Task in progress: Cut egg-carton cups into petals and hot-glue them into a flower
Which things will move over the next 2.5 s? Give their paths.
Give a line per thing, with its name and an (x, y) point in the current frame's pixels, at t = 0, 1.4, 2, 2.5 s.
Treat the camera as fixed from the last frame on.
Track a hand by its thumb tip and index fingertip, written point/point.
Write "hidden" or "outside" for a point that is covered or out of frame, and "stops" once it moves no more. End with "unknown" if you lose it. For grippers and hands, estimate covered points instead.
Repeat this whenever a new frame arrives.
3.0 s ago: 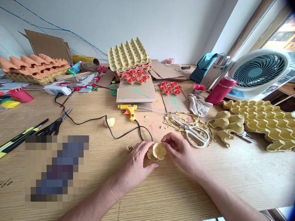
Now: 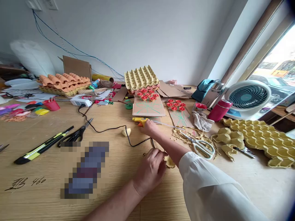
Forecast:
yellow egg-carton petal cup: (170, 161) (167, 168) (164, 164) (164, 163)
yellow hot glue gun: (141, 121) (194, 87) (198, 128) (209, 128)
left hand: (163, 162)/(169, 159) (173, 175)/(173, 155) (166, 168)/(169, 157) (165, 168)/(169, 154)
right hand: (140, 125)/(142, 122) (185, 98)/(189, 97) (191, 138)/(189, 140) (210, 138)/(202, 143)

